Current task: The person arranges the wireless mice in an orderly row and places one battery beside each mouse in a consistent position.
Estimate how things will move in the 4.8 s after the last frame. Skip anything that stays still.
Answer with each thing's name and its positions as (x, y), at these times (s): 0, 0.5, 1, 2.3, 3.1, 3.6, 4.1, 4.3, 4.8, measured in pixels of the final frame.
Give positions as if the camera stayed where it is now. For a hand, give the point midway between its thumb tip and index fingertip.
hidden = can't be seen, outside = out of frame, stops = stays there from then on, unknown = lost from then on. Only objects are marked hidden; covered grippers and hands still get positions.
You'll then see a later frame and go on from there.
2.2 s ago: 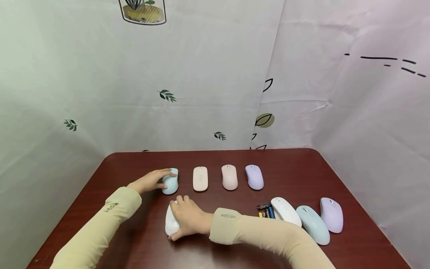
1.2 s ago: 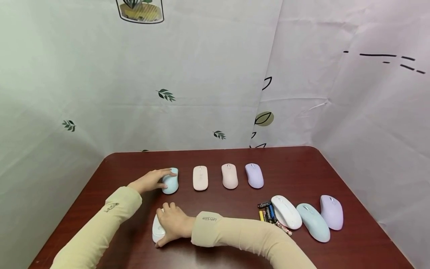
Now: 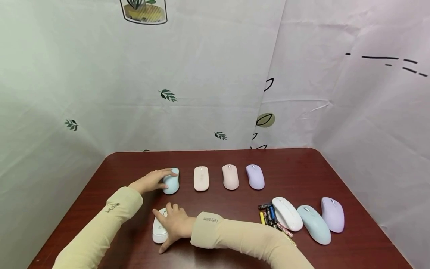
left hand: (168, 183) (167, 185) (168, 181) (163, 217) (164, 228) (162, 231) stops
right hand: (151, 234) (169, 223) (198, 206) (267, 196) (282, 215) (283, 219) (282, 219) (281, 219) (280, 215)

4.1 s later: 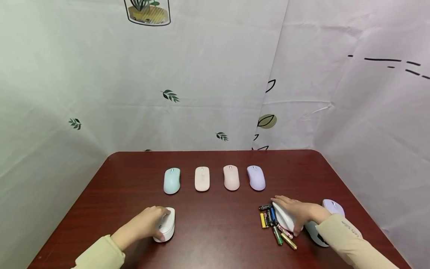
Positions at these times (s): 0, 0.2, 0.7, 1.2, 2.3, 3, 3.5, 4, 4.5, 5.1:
slim white mouse: (285, 216) (285, 215) (283, 212) (277, 204) (240, 199) (214, 214) (202, 223) stops
right hand: (282, 220) (282, 220) (280, 216) (274, 206) (234, 199) (207, 216) (196, 229) (193, 228) stops

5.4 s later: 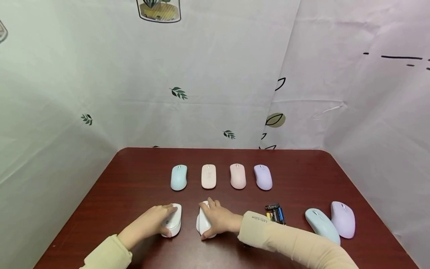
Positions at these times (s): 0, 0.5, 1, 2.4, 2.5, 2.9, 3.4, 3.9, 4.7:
left hand: (170, 225) (169, 225) (168, 226) (176, 221) (180, 217) (189, 218) (201, 215) (206, 218) (204, 227)
right hand: (197, 225) (199, 222) (223, 204) (283, 189) (286, 190) (302, 199) (311, 213) (312, 213) (312, 221)

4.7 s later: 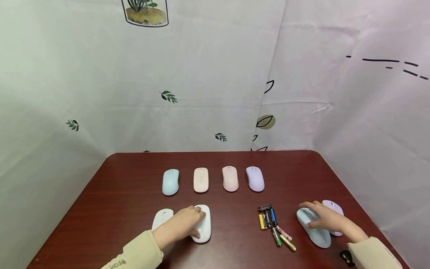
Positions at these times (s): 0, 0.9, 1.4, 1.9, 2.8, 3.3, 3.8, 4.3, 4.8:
light blue mouse: (314, 227) (314, 227) (314, 228) (313, 227) (306, 218) (299, 211) (283, 207) (266, 204) (247, 207)
right hand: (302, 221) (300, 219) (300, 219) (300, 219) (294, 210) (287, 202) (272, 199) (255, 195) (236, 199)

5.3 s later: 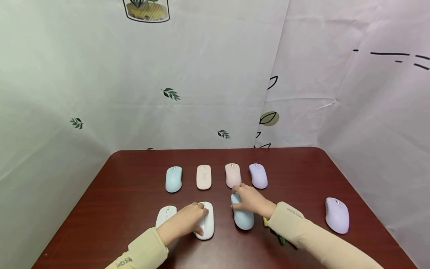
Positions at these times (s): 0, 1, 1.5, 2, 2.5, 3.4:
right hand: (230, 204) (227, 208) (227, 207) (226, 207) (226, 202) (262, 176)

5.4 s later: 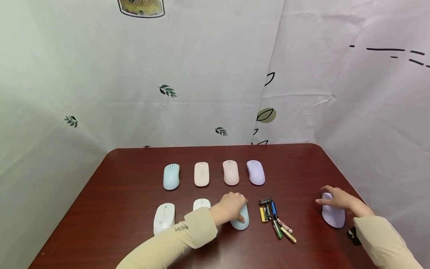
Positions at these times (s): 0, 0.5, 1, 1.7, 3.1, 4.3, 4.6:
lavender mouse: (333, 210) (333, 210) (323, 204) (310, 196) (257, 198) (255, 204) (256, 206)

